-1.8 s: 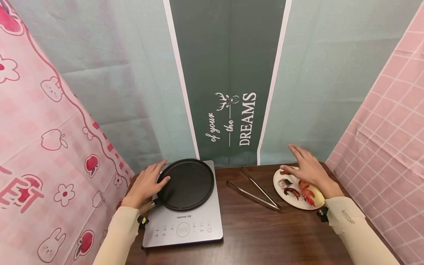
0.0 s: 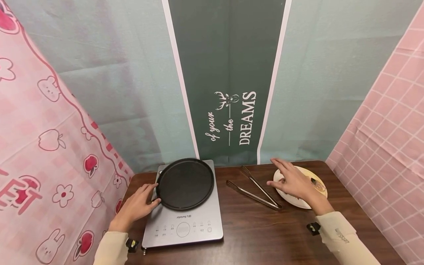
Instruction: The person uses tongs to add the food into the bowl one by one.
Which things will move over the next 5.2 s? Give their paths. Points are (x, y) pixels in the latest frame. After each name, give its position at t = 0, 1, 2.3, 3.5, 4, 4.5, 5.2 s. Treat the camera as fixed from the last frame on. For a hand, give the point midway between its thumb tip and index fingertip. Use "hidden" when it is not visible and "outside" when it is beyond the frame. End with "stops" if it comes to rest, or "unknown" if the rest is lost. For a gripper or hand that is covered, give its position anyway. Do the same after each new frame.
left hand: (161, 194) (159, 203) (156, 208) stops
right hand: (276, 172) (272, 180) (267, 190) (267, 194) stops

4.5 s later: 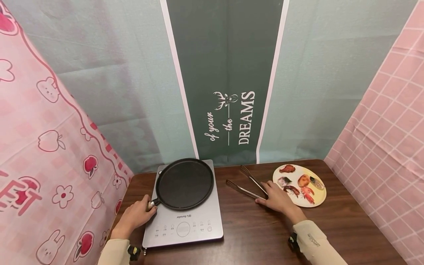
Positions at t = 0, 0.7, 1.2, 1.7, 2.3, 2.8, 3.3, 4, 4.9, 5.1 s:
metal tongs: (254, 189) (255, 189) (255, 189) (256, 188) (257, 187) (260, 185) (265, 182) (273, 181) (294, 181) (297, 180)
right hand: (264, 195) (265, 195) (267, 193) (267, 193) (265, 191) (269, 192) (273, 186) (282, 186) (299, 185) (302, 184)

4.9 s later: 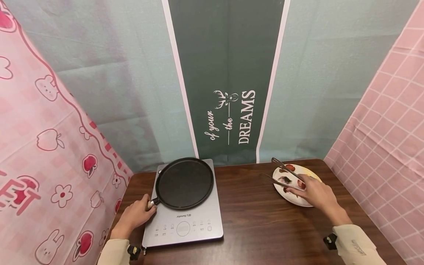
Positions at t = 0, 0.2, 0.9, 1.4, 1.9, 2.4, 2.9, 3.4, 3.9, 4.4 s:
metal tongs: (294, 180) (297, 180) (305, 177) (312, 177) (315, 177) (314, 176) (312, 174) (311, 172) stops
right hand: (299, 185) (302, 184) (316, 184) (322, 182) (326, 180) (325, 179) (322, 177) (321, 175) stops

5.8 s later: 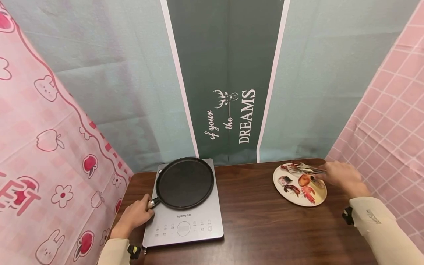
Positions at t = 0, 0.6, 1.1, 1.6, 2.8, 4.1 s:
metal tongs: (313, 169) (313, 167) (310, 164) (306, 161) (291, 158) (273, 153)
reddish-brown chicken drumstick: (291, 166) (292, 163) (288, 161) (283, 158) (267, 155) (250, 152)
right hand: (324, 175) (325, 172) (327, 173) (322, 171) (301, 164) (283, 157)

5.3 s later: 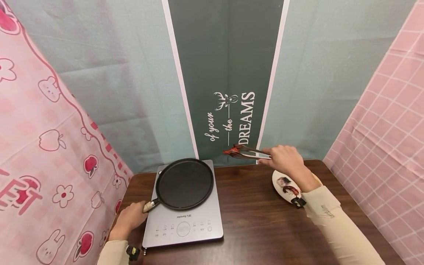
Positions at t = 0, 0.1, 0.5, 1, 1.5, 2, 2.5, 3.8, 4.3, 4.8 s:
metal tongs: (254, 153) (252, 153) (246, 152) (240, 154) (231, 157) (226, 157) (221, 158) (210, 164) (209, 168) (209, 170)
reddish-brown chicken drumstick: (233, 152) (231, 152) (225, 152) (220, 153) (211, 156) (207, 157) (202, 158) (191, 165) (191, 170) (192, 173)
right hand: (266, 157) (264, 157) (258, 157) (251, 157) (243, 160) (237, 161) (232, 162) (220, 166) (218, 170) (219, 173)

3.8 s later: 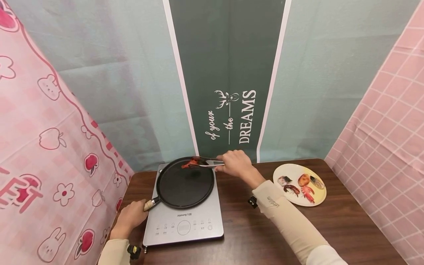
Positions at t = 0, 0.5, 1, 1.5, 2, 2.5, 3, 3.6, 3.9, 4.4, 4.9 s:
metal tongs: (210, 163) (210, 166) (210, 169) (210, 171) (211, 172) (211, 171) (212, 170) (216, 168) (219, 168) (226, 165) (236, 164)
reddish-brown chicken drumstick: (191, 163) (191, 169) (193, 172) stops
right hand: (220, 165) (219, 169) (220, 172) (221, 176) (221, 176) (221, 176) (222, 173) (227, 171) (230, 171) (237, 168) (246, 168)

